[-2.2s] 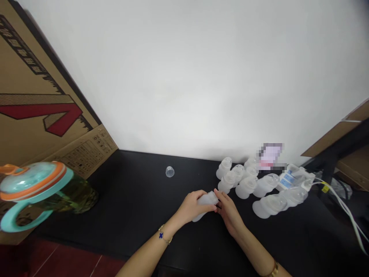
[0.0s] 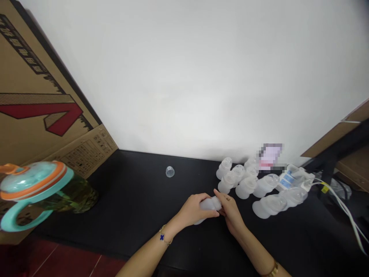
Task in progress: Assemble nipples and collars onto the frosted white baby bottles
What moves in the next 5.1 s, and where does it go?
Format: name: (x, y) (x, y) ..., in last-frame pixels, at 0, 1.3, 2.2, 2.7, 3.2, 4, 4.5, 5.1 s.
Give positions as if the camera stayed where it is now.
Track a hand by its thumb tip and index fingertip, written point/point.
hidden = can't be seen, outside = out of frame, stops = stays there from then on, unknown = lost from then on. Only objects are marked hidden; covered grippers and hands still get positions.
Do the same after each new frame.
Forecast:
frosted white baby bottle: (206, 209) (204, 216) (205, 216) (206, 214) (207, 210) (204, 215) stops
left hand: (219, 215)/(215, 205) (215, 208)/(217, 212) (218, 214)/(215, 213) (221, 216)/(215, 211) (220, 217)/(215, 206) (218, 214)/(215, 213) (217, 216)/(217, 215) (219, 215)/(214, 217)
right hand: (215, 190)/(220, 203) (216, 191)/(223, 204) (216, 190)/(226, 205) (216, 191)/(225, 204) (217, 190)/(224, 204) (216, 192)/(226, 205) (215, 196)/(223, 211) (216, 194)/(225, 208)

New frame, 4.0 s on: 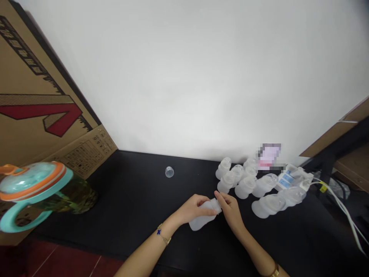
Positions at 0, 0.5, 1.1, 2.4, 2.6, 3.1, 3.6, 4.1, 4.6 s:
frosted white baby bottle: (204, 215) (203, 218) (204, 217) (205, 212) (205, 211) (204, 213) (205, 209) (204, 202) (200, 193)
white collar with clear nipple: (217, 205) (217, 209) (218, 208) (217, 205) (217, 205) (217, 203) (217, 202) (214, 197) (200, 177)
left hand: (218, 213)/(214, 213) (217, 215)/(217, 215) (218, 215)/(213, 217) (217, 216)/(214, 212) (217, 216)/(214, 209) (217, 212)/(215, 210) (217, 214)/(214, 206) (214, 203)/(212, 197) (197, 181)/(202, 178)
right hand: (215, 192)/(225, 205) (214, 196)/(222, 211) (215, 194)/(224, 208) (215, 192)/(223, 206) (215, 192)/(222, 206) (211, 196)/(217, 211) (212, 196)/(217, 210) (212, 193)/(215, 205) (207, 195)/(203, 189)

